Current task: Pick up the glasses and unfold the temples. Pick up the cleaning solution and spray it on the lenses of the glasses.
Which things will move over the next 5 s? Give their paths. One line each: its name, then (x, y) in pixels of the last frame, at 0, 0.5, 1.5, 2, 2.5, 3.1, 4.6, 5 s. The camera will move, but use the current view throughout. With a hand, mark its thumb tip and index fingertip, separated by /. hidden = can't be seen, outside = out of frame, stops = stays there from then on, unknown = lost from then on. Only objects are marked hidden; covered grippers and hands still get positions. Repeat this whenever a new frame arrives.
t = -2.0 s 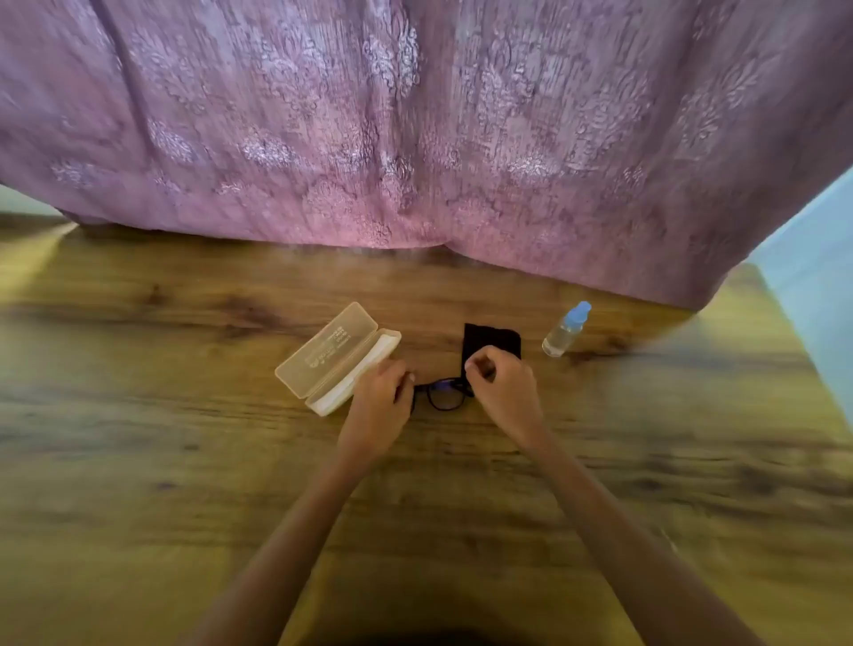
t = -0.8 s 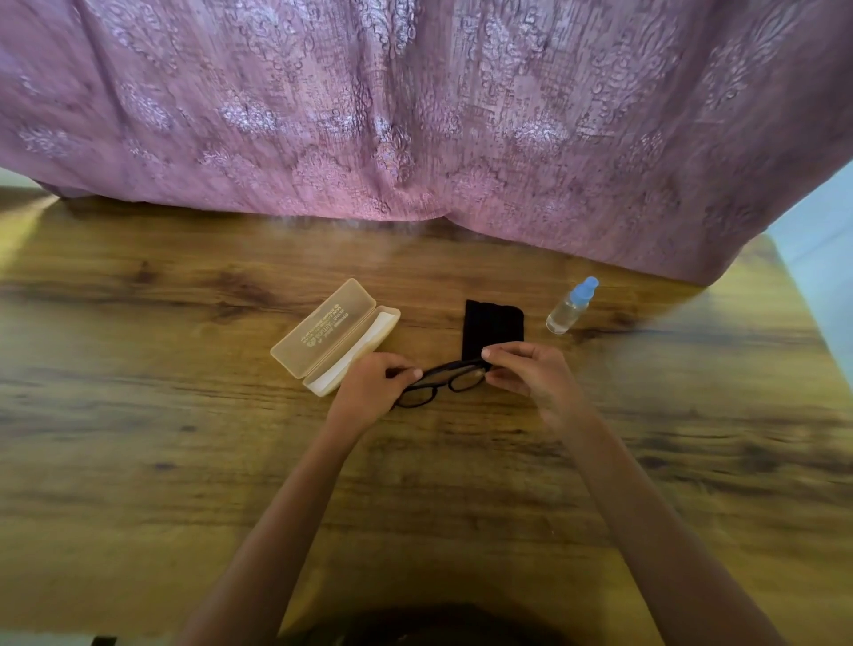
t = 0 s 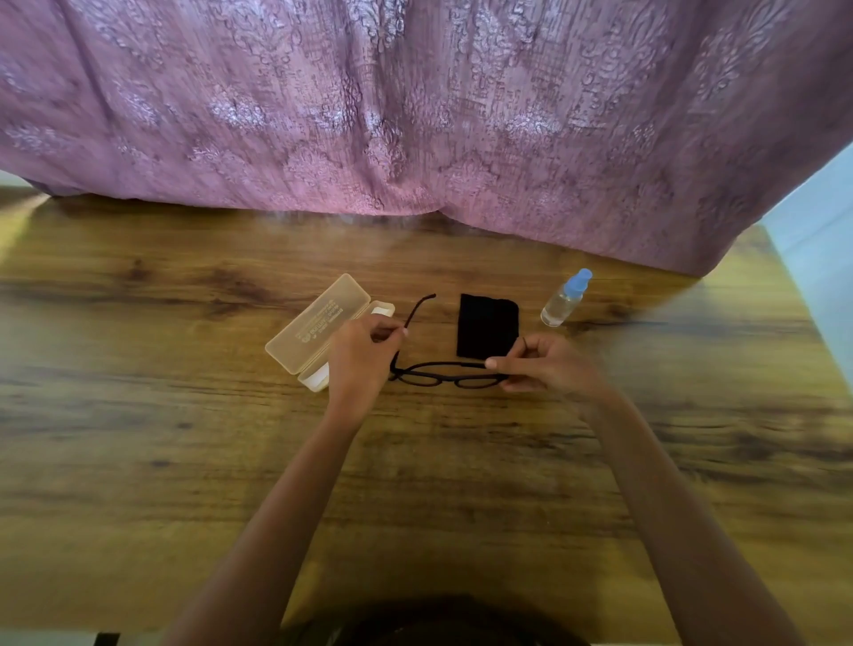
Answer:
black-framed glasses: (449, 377) (448, 373) (454, 345) (469, 325) (484, 297) (502, 288) (458, 303) (455, 305)
small clear spray bottle with blue top: (565, 300) (565, 300) (565, 300) (565, 300) (565, 300) (569, 294) (461, 356) (457, 357)
left hand: (402, 325)/(401, 321) (397, 317)/(380, 295) (390, 312)/(395, 302) (406, 328)/(425, 306) (384, 303)/(405, 286) (393, 301)/(405, 278) (383, 332)/(385, 312) (381, 336)/(383, 315)
right hand: (489, 365)/(505, 365) (488, 364)/(486, 362) (510, 311)/(511, 309) (519, 296)/(516, 299) (551, 283)/(541, 286) (550, 295)/(581, 263) (440, 362)/(441, 300) (425, 365)/(435, 307)

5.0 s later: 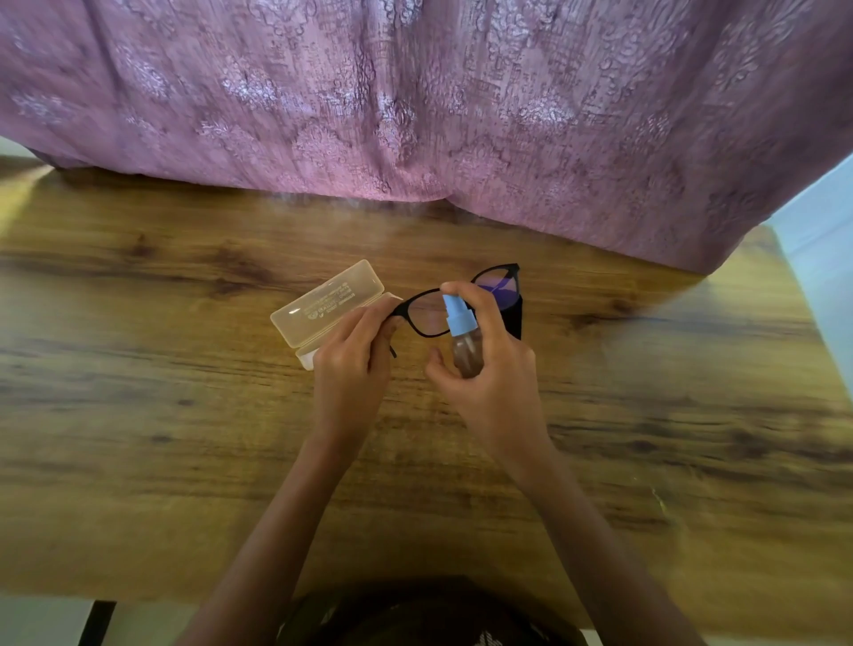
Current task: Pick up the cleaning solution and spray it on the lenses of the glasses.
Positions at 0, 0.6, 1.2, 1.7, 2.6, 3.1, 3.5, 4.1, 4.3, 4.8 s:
small clear spray bottle with blue top: (465, 337) (446, 355) (534, 323) (549, 323) (545, 319) (538, 321) (531, 318) (535, 320) (535, 316) (568, 304)
right hand: (428, 349)/(442, 291) (410, 364)/(425, 309) (500, 334)/(536, 276) (532, 327)/(548, 275) (523, 328)/(525, 265) (514, 326)/(511, 280) (505, 326)/(511, 272) (507, 324)/(521, 278) (497, 321)/(517, 271) (533, 307)/(565, 262)

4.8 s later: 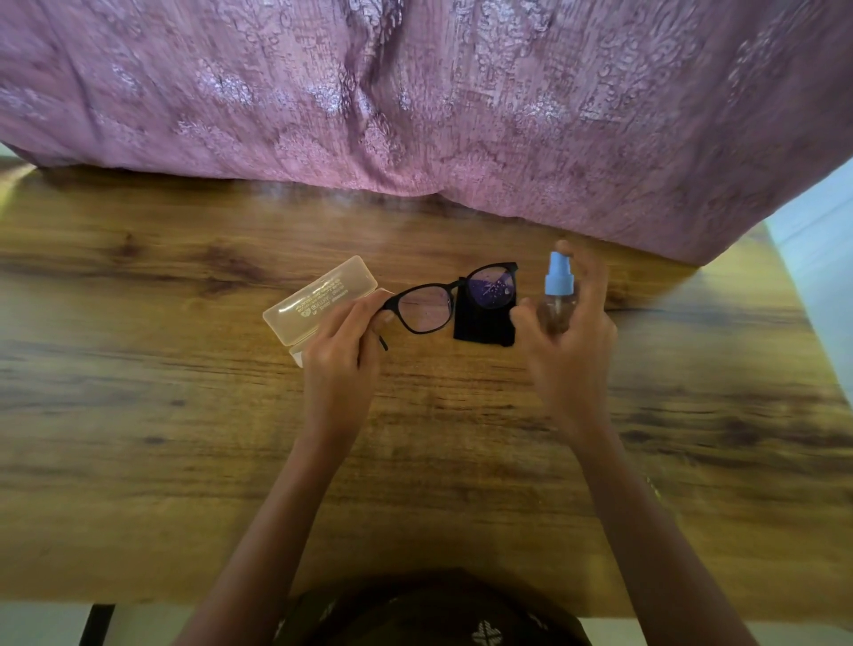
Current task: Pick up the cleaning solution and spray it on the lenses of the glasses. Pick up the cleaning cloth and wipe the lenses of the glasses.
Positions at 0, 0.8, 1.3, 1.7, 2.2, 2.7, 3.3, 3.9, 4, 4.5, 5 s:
small clear spray bottle with blue top: (560, 296) (560, 316) stops
black cleaning cloth: (484, 314) (484, 314) (484, 314) (486, 313) (487, 339) (456, 326) (437, 346) (431, 366) (431, 362) (444, 345) (460, 339)
left hand: (373, 312)/(377, 289) (371, 313)/(373, 288) (370, 315)/(372, 291) (368, 316)/(370, 292) (369, 320)/(373, 296) (380, 327)/(381, 307) (380, 324)/(385, 306) (384, 327)/(387, 307) (382, 327)/(387, 306) (381, 327)/(384, 307) (372, 328)/(383, 307)
right hand: (526, 299)/(557, 254) (544, 314)/(566, 303) (530, 340)/(569, 333) (497, 337)/(500, 327) (494, 338)/(499, 345) (456, 318)/(463, 293) (434, 333)/(439, 307) (422, 344)/(424, 324) (420, 338)/(420, 318) (434, 321)/(435, 304) (446, 311)/(449, 295)

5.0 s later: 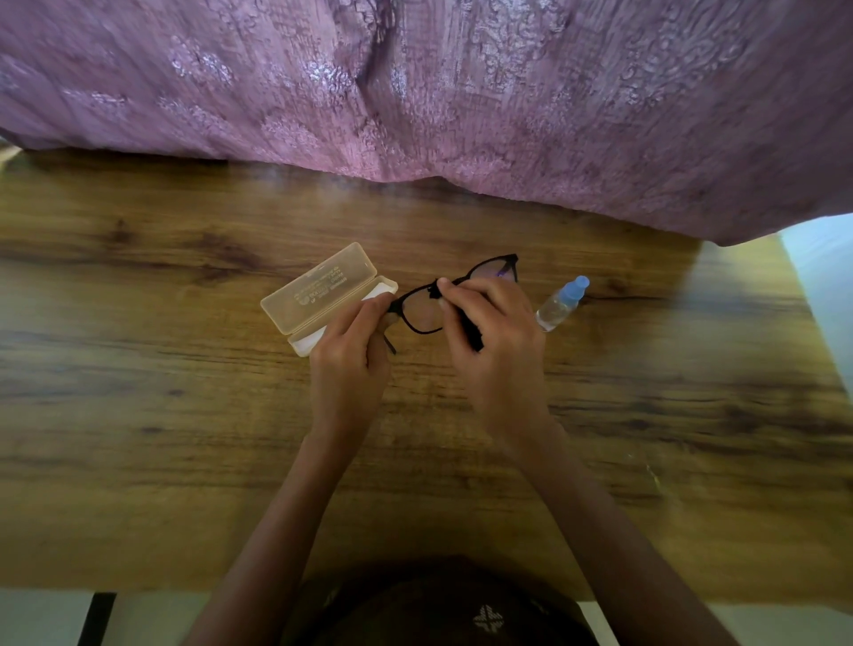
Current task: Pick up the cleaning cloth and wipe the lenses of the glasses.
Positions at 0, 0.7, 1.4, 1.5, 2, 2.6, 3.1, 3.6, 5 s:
black cleaning cloth: (468, 326) (435, 361) (462, 355) (453, 359) (468, 348) (433, 350) (440, 343) (473, 334) (515, 316)
right hand: (448, 298)/(452, 282) (420, 336)/(420, 313) (446, 329)/(450, 314) (438, 335)/(440, 318) (451, 323)/(455, 303) (418, 324)/(417, 302) (425, 313)/(426, 295) (455, 310)/(458, 294) (509, 282)/(511, 263)

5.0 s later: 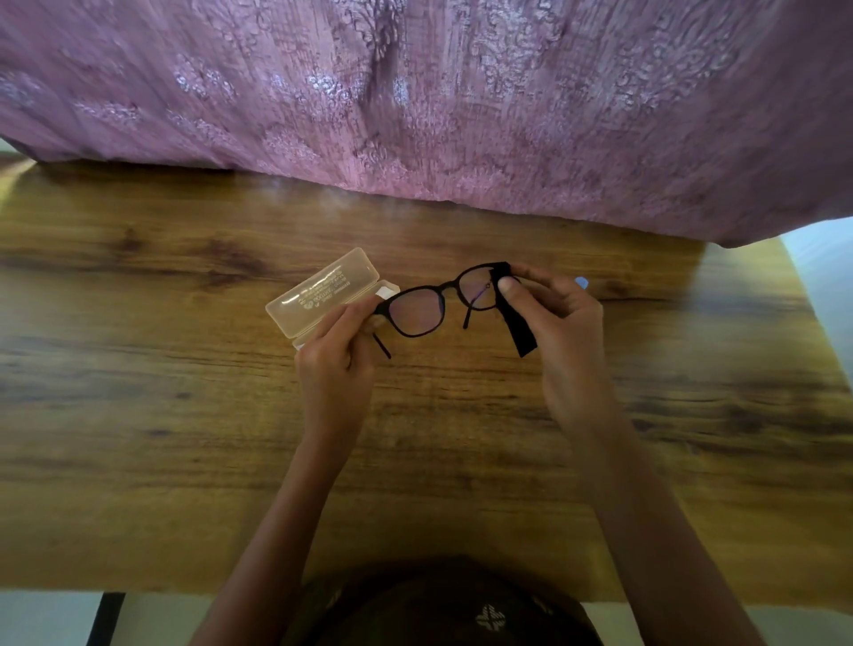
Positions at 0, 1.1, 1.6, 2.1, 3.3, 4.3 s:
black-framed glasses: (449, 289) (439, 294) (444, 294) (439, 295) (434, 299) (433, 309)
black cleaning cloth: (514, 317) (515, 318) (505, 320) (493, 324) (502, 303) (486, 345)
left hand: (365, 318)/(373, 293) (434, 291)/(442, 315) (440, 293)/(447, 313) (435, 295)/(447, 305) (429, 298)/(440, 320) (429, 302)/(443, 325)
right hand: (508, 284)/(510, 265) (495, 295)/(496, 277) (481, 293)/(482, 277) (470, 298)/(467, 280) (480, 282)/(475, 263) (461, 319)/(458, 301)

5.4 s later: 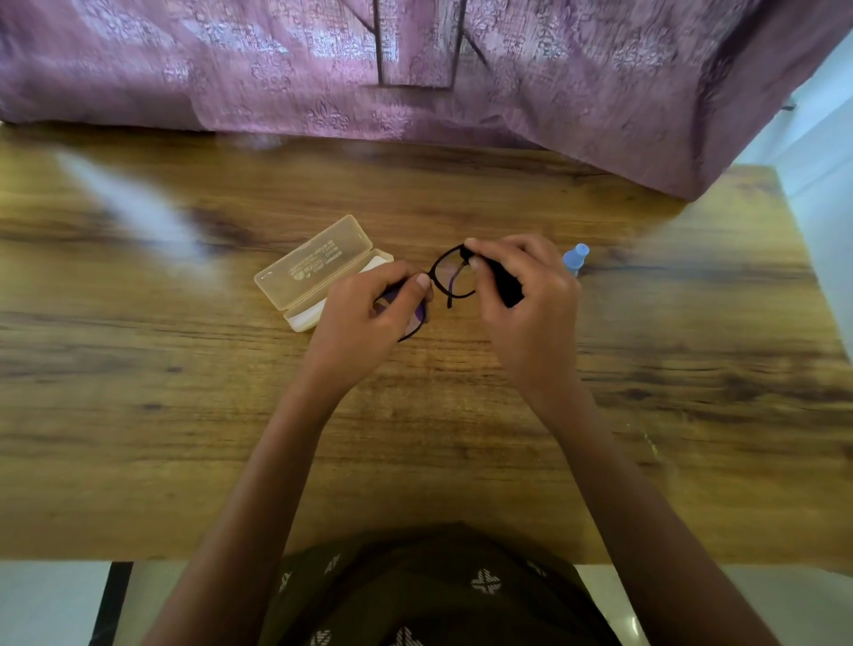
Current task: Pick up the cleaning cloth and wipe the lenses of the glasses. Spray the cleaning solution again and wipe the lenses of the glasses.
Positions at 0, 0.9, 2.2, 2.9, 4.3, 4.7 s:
black-framed glasses: (429, 278) (430, 272) (432, 274) (419, 265) (426, 258) (420, 267)
black cleaning cloth: (503, 281) (511, 292) (484, 318) (499, 335) hidden (510, 346)
left hand: (424, 274)/(432, 304) (426, 270)/(434, 296) (428, 272)/(440, 296) (411, 266)/(436, 273) (394, 260)/(391, 253) (365, 270)/(364, 263)
right hand: (481, 257)/(477, 238) (485, 265)/(481, 246) (467, 288)/(461, 269) (495, 329)/(498, 323) (444, 263)/(443, 263) (551, 268)/(588, 247)

